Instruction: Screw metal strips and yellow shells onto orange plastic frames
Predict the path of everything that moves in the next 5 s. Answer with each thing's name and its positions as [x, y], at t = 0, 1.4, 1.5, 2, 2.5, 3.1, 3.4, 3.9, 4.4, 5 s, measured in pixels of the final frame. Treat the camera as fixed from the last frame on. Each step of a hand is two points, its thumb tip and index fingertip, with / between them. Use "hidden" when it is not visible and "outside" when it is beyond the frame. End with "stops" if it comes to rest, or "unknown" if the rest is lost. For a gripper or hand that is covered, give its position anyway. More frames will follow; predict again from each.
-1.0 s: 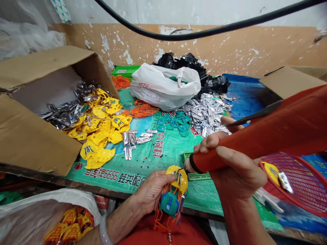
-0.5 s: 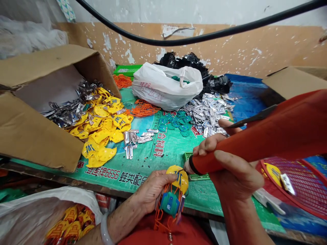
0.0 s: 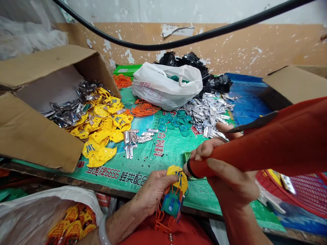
orange electric screwdriver: [266, 144] [314, 170] [322, 162] [252, 139] [250, 140] [250, 139] [304, 142] [290, 155] [283, 154] [265, 166]
left hand: [182, 177]/[184, 181] [179, 179]/[179, 185] [178, 177]/[178, 182] [176, 178]/[176, 178] [176, 177]/[177, 177] [176, 175]/[177, 176] [179, 172]/[178, 174] stops
right hand: [205, 157]/[220, 127] [212, 173]/[234, 130] [226, 167]/[250, 122] [208, 146]/[222, 129] [208, 146]/[220, 129] [208, 146]/[221, 128] [230, 153]/[245, 127] [225, 165]/[237, 139] [215, 164]/[229, 136] [196, 171]/[207, 153]

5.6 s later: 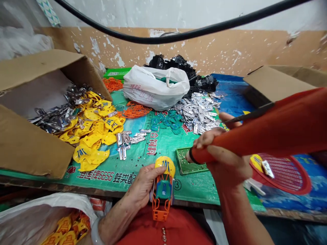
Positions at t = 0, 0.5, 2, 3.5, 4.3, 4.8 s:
orange electric screwdriver: [266, 133] [230, 131] [237, 130] [244, 143] [238, 118] [208, 61]
toy car body with yellow shell: [163, 188] [163, 190] [167, 194] [170, 194] [166, 189] [158, 192]
left hand: [170, 168]/[170, 170] [168, 169]/[170, 171] [168, 173]/[172, 174] [171, 173]/[175, 173] [162, 162]/[168, 170] [138, 154]/[165, 170]
right hand: [205, 146]/[220, 116] [194, 141]/[204, 129] [197, 142]/[209, 122] [183, 162]/[187, 144] [191, 137]/[200, 126] [167, 167]/[162, 158]

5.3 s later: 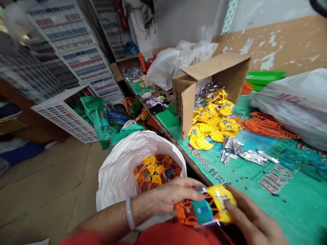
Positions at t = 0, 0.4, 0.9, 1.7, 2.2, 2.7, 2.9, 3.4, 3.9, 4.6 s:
toy car body with yellow shell: [205, 207] [176, 189] [189, 212] [206, 220] [200, 202] [202, 210] [188, 204] [154, 168] hidden hidden
left hand: [206, 203]/[209, 193] [181, 191]/[183, 181] [196, 209]/[199, 209] [210, 213]/[214, 204] [202, 202]/[207, 199] [196, 218]/[204, 196] [179, 207]/[186, 186] [165, 170]/[165, 159] [180, 175]/[179, 180] [276, 132]/[279, 126]
right hand: [219, 198]/[214, 185] [188, 184]/[188, 166] [198, 211]/[194, 198] [226, 219]/[217, 193] [223, 191]/[223, 184] [222, 203]/[218, 193] [203, 194]/[200, 187] [180, 160]/[175, 152] [213, 183]/[206, 176] [269, 187]/[258, 183]

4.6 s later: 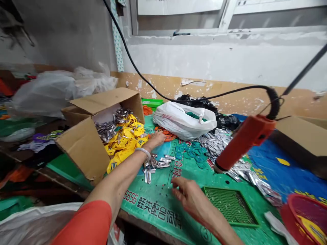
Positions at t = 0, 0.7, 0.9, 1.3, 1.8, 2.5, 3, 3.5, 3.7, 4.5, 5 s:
orange electric screwdriver: [243, 143] [243, 143] [243, 143] [243, 143] [243, 143] [243, 143] [243, 143] [243, 143] [243, 143] [243, 143] [250, 146]
orange plastic frame: [165, 135] [164, 138] [167, 161] [172, 178] [184, 196] [187, 204] [188, 209] [187, 209] [188, 212] [196, 229] [200, 231]
teal plastic roof piece: hidden hidden hidden [192, 182] [189, 200] [191, 204] [192, 210] [191, 211] [192, 215] [196, 227] [200, 228]
left hand: [169, 140]/[169, 136] [167, 139]/[168, 140] [166, 154]/[171, 158] [171, 178]/[174, 172] [187, 194]/[189, 193] [188, 200]/[187, 191] [186, 201]/[192, 197] [187, 203]/[193, 202] [195, 213]/[196, 203] [204, 232]/[199, 216] [209, 237]/[204, 219]
right hand: [175, 189]/[170, 189] [176, 158]/[177, 154] [176, 159]/[178, 156] [191, 188]/[187, 175] [192, 210]/[188, 190] [194, 216]/[190, 194] [190, 218]/[189, 197] [188, 219]/[188, 199] [189, 222]/[187, 202] [247, 182]/[277, 164] [226, 159]/[230, 149]

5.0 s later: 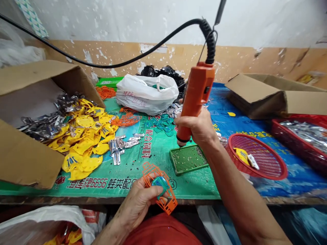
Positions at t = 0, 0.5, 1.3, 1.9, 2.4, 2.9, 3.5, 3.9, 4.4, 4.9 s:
orange electric screwdriver: [195, 103] [202, 129] [201, 129] [217, 122] [182, 143] hidden hidden [225, 122] [206, 128] [205, 129]
left hand: [165, 189]/[165, 176] [169, 187]/[166, 177] [168, 185]/[166, 176] [169, 185]/[169, 174] [169, 186]/[169, 177] [169, 188]/[171, 178] [170, 189]/[172, 180] [168, 183]/[168, 176] stops
right hand: [174, 121]/[178, 110] [178, 138]/[183, 131] [178, 141]/[182, 135] [189, 139]/[195, 127] [178, 157]/[187, 134] [171, 164]/[182, 129] [170, 178]/[177, 144] [193, 141]/[202, 121] [181, 142]/[186, 142] [180, 143]/[185, 143]

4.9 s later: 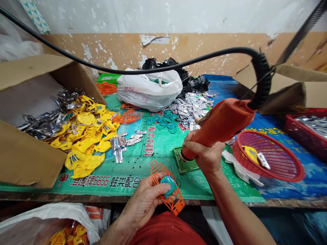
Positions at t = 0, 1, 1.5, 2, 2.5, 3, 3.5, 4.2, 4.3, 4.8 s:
orange electric screwdriver: [219, 128] [233, 123] [238, 137] [227, 138] [226, 138] [228, 134] [228, 126] [216, 123] [214, 124] [211, 133]
orange plastic frame: [168, 187] [164, 181] [165, 178] [163, 176] [162, 176] [160, 176] [158, 178] [158, 176] [157, 176] [153, 171]
teal plastic roof piece: [168, 185] [165, 178] [165, 173] [163, 173] [162, 173] [161, 173] [159, 174] [160, 174] [160, 176] hidden
left hand: [172, 184]/[172, 176] [168, 176]/[166, 168] [167, 171]/[166, 165] [164, 170]/[163, 165] [163, 170]/[162, 165] [165, 170]/[163, 164] [162, 169]/[159, 163] [165, 172]/[167, 165] [162, 170]/[166, 167] [159, 173]/[166, 171]
right hand: [185, 142]/[190, 141] [193, 140]/[199, 131] [205, 148]/[220, 124] [192, 156]/[202, 123] [186, 156]/[197, 127] [182, 157]/[191, 128] [185, 147]/[196, 120] [188, 141]/[195, 121] [186, 141]/[193, 123] [184, 154]/[194, 134]

